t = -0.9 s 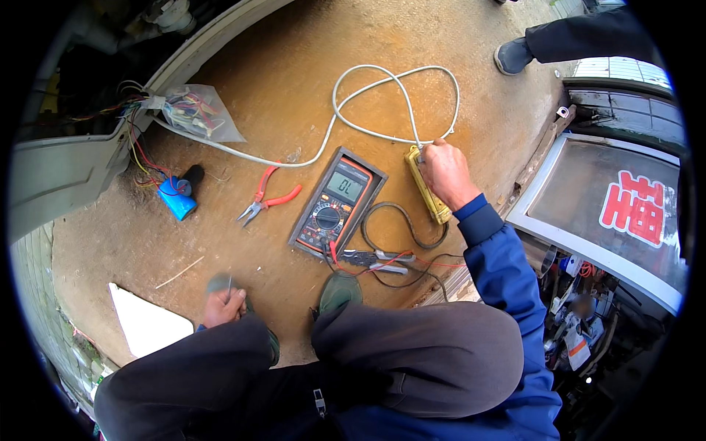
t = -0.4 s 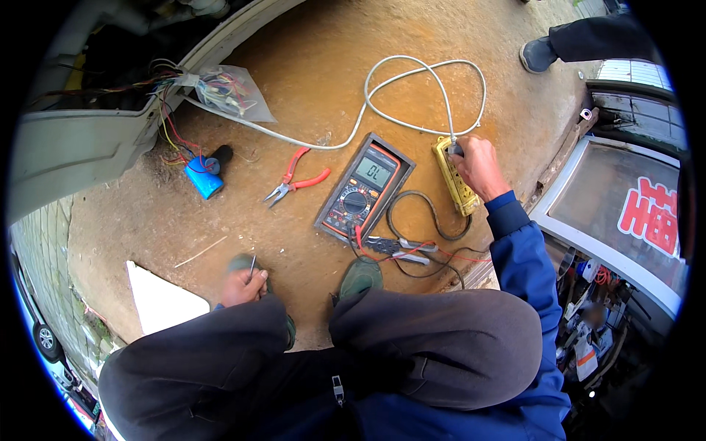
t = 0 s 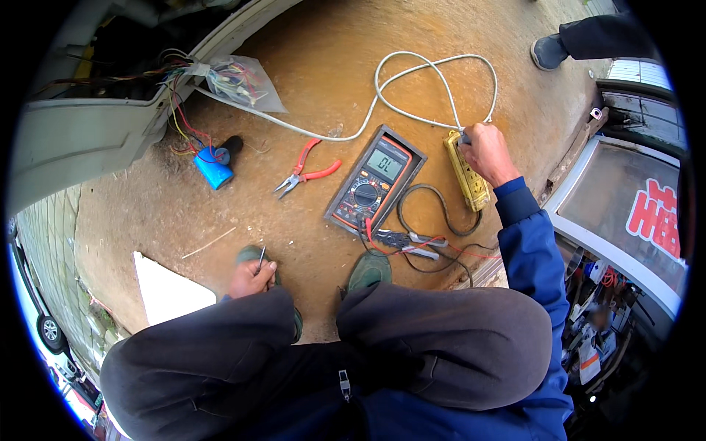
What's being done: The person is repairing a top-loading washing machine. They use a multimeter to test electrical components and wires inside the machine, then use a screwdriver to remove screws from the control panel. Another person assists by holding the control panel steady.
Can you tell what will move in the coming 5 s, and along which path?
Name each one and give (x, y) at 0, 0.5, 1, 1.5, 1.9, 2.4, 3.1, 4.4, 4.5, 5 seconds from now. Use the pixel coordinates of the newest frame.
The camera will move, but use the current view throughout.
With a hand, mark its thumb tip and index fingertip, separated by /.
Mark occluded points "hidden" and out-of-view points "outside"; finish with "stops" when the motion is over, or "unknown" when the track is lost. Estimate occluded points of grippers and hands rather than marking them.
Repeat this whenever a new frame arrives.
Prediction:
grey power plug with cord: (463, 137) (483, 138) (330, 217) (189, 166) (192, 200) (184, 210) (204, 221) (273, 205) (307, 209) (317, 243)
small screwdriver: (260, 261) (262, 260) (293, 219) (168, 168) (172, 187) (168, 192) (186, 201) (283, 172) (315, 177) (327, 218)
pair of multimeter test probes: hidden hidden (531, 229) (531, 229) (531, 229) (525, 238) (524, 223) (473, 244) (392, 290) (287, 287)
left hand: (274, 264)/(271, 282) (274, 263)/(272, 280) (315, 234)/(319, 196) (200, 168)/(196, 139) (200, 203)/(198, 188) (191, 212)/(189, 197) (213, 224)/(207, 200) (301, 224)/(272, 181) (324, 235)/(299, 188) (332, 268)/(340, 232)
right hand: (471, 148)/(473, 143) (476, 138)/(484, 132) (318, 224)/(334, 215) (464, 239)/(470, 239) (486, 263)/(488, 266) (501, 230)/(509, 222) (503, 230)/(506, 233) (508, 204)/(506, 200) (461, 218)/(454, 216) (385, 224)/(379, 220)

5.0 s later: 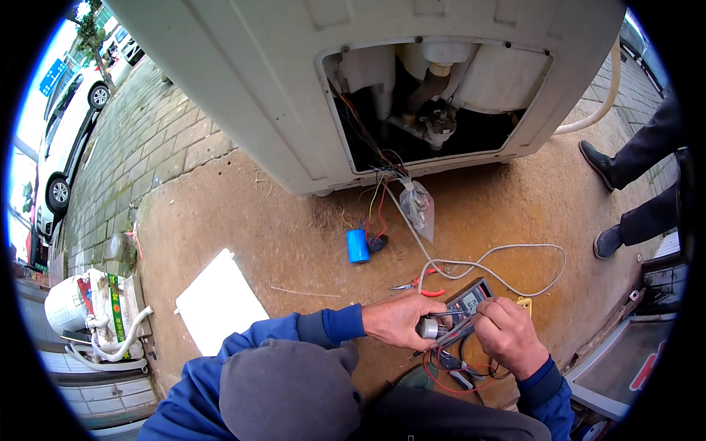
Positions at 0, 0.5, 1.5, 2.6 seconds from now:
grey power plug with cord: (428, 327) (414, 289) (427, 305) (422, 321)
small screwdriver: (443, 314) (420, 266) (431, 281) (430, 298)
pair of multimeter test probes: (463, 318) (467, 275) (456, 301) (471, 320)
left hand: (430, 346)/(445, 327) (435, 302)/(429, 299) (448, 319)/(445, 311) (439, 335)/(436, 329)
right hand: (479, 327)/(479, 322) (487, 310)/(491, 310) (491, 303)/(469, 284) (461, 317)/(459, 317)

